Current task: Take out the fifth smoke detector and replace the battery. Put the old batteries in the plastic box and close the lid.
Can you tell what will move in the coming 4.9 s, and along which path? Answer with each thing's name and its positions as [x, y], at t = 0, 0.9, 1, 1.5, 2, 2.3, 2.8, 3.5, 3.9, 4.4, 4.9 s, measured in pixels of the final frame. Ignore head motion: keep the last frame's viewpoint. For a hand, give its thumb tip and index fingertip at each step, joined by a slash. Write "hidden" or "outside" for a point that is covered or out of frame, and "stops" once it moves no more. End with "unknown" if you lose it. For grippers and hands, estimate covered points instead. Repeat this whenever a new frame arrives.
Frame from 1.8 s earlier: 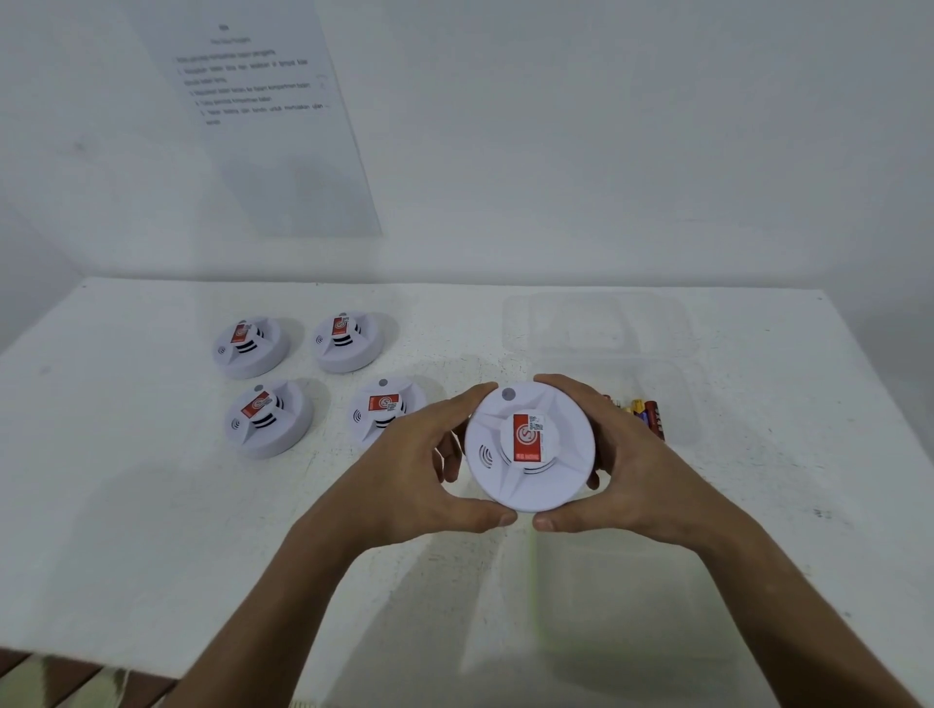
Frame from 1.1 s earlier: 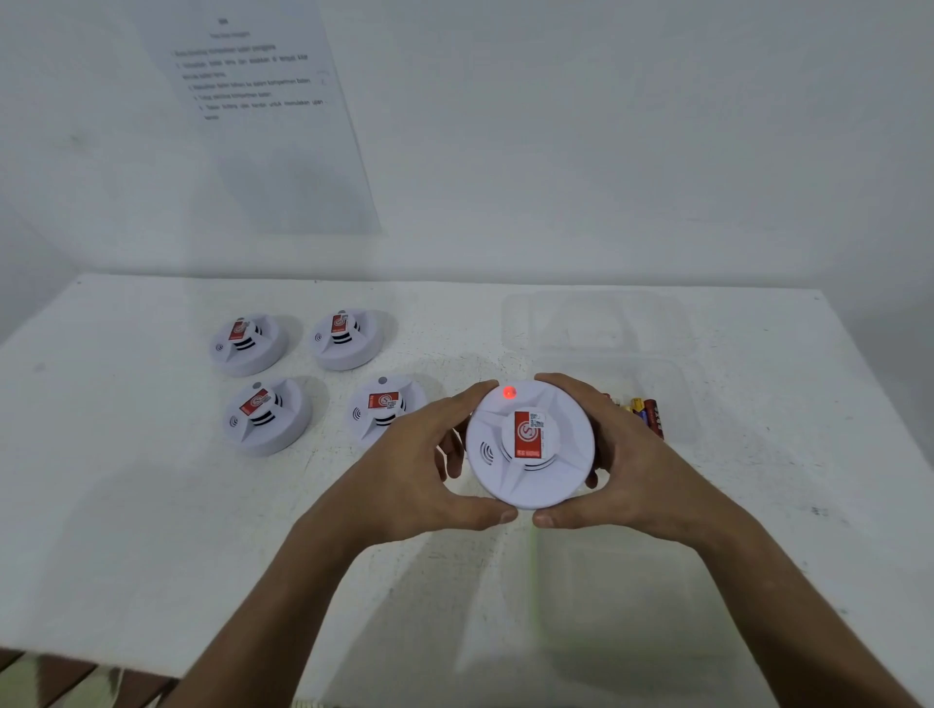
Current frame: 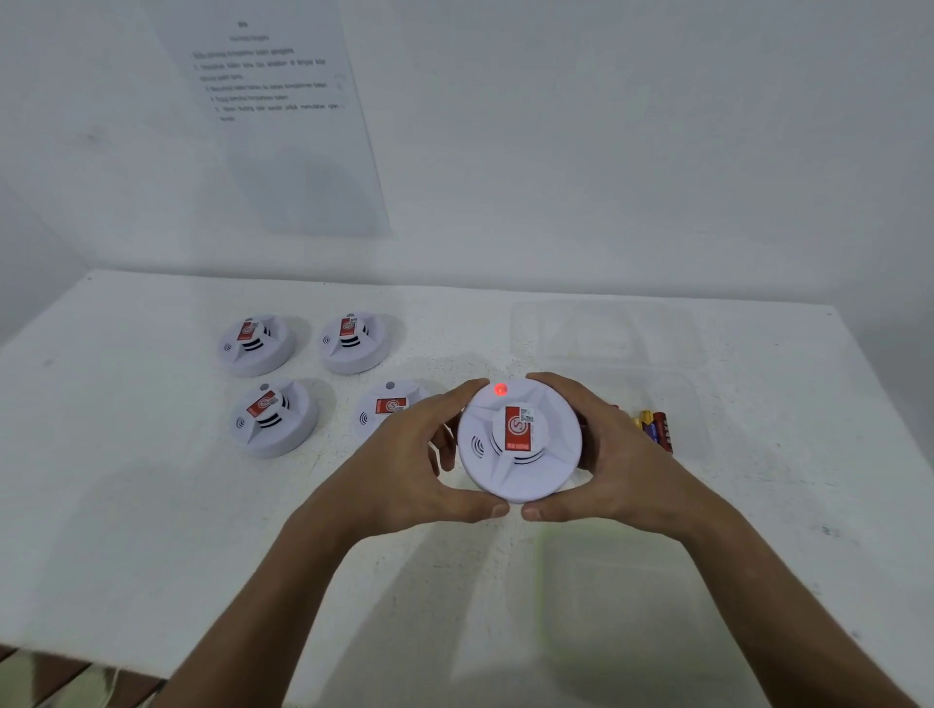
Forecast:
white round smoke detector: [520, 439] [446, 338] [447, 341] stops
clear green-rimmed plastic lid: [636, 601] [636, 601] [636, 601] [636, 601] [645, 622] [637, 616] [686, 482] [615, 320] [622, 292] stops
left hand: [509, 499]/[509, 387] [441, 375]/[432, 344] [442, 377]/[431, 347] [534, 408]/[517, 357] [590, 596]/[539, 506] [586, 600]/[538, 516] [640, 509]/[579, 380] [608, 347]/[560, 291] [607, 318]/[565, 267] [587, 347]/[574, 267] [585, 348]/[580, 259]
right hand: [525, 509]/[519, 385] [454, 381]/[459, 333] [454, 383]/[462, 339] [562, 423]/[574, 346] [681, 641]/[720, 555] [672, 626]/[711, 552] [701, 479]/[773, 400] [623, 322]/[674, 275] [627, 308]/[673, 265] [628, 318]/[671, 268] [620, 323]/[647, 263]

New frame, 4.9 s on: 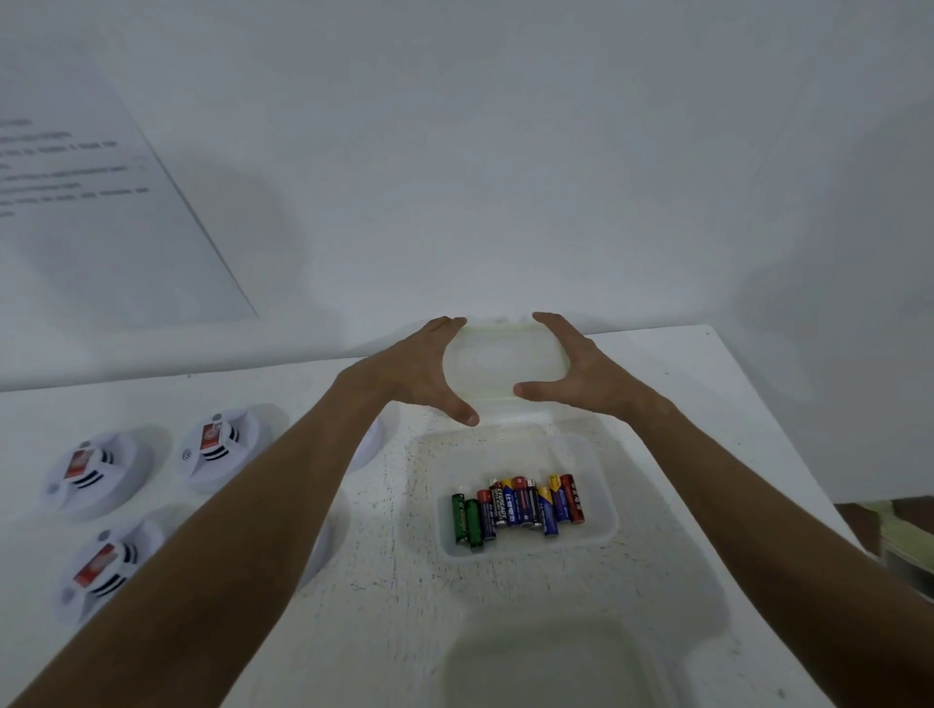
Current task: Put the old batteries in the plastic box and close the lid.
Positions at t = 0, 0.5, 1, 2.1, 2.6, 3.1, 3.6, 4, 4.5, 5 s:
clear green-rimmed plastic lid: [504, 361] [505, 362] [505, 362] [499, 373] stops
clear green-rimmed plastic lid: [552, 667] [552, 667] [552, 667] [552, 667] [552, 667] [543, 665] [536, 532] [519, 468] [519, 494] [523, 491]
left hand: [479, 420]/[464, 317] [480, 419]/[470, 314] [481, 418]/[474, 316] [483, 381]/[429, 336] [500, 630]/[488, 547] outside/[477, 659] outside/[464, 511] [498, 576]/[458, 426] [490, 615]/[459, 443] [498, 592]/[489, 428]
right hand: [511, 387]/[530, 316] [517, 412]/[522, 311] [522, 409]/[522, 309] [516, 421]/[545, 330] [583, 611]/[597, 495] outside/[606, 655] outside/[618, 508] [544, 573]/[568, 420] [543, 594]/[557, 436] [543, 589]/[539, 423]

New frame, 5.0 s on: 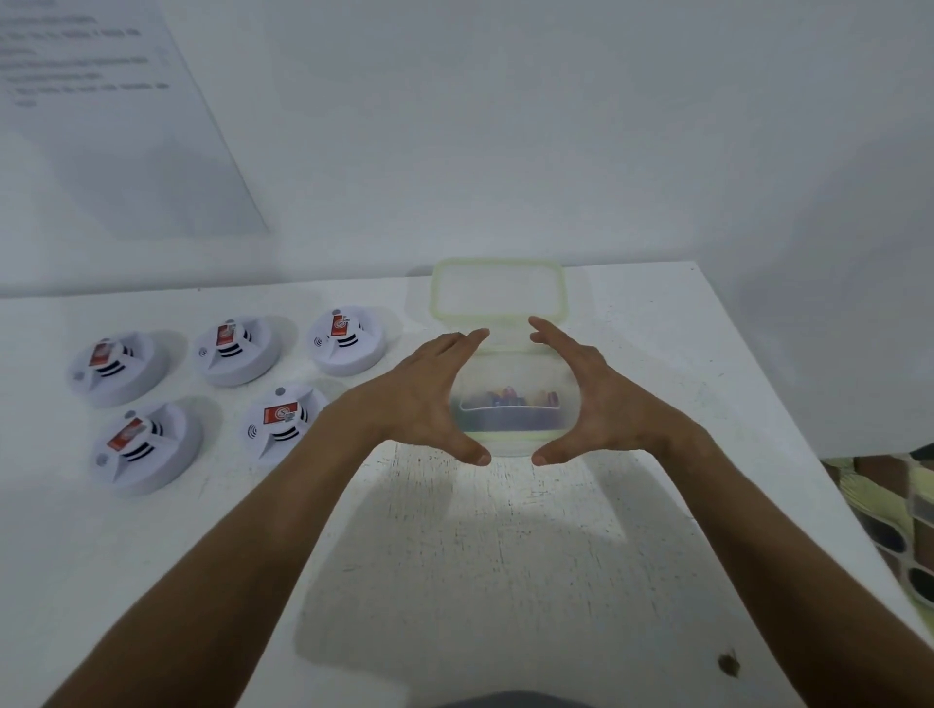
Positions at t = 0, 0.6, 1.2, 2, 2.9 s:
clear green-rimmed plastic lid: [498, 290] [498, 290] [498, 290] [498, 290] [485, 317]
clear green-rimmed plastic lid: [514, 394] [513, 397] [505, 398] [496, 407] [496, 407]
empty clear plastic box: [498, 305] [498, 305] [498, 305] [498, 305] [486, 331]
left hand: [490, 457]/[486, 325] [479, 453]/[498, 332] [486, 415]/[429, 339] [438, 351]/[426, 319] [443, 333]/[435, 302]
right hand: [528, 457]/[531, 321] [535, 450]/[521, 334] [529, 466]/[562, 348] [545, 374]/[564, 319] [532, 343]/[537, 306]

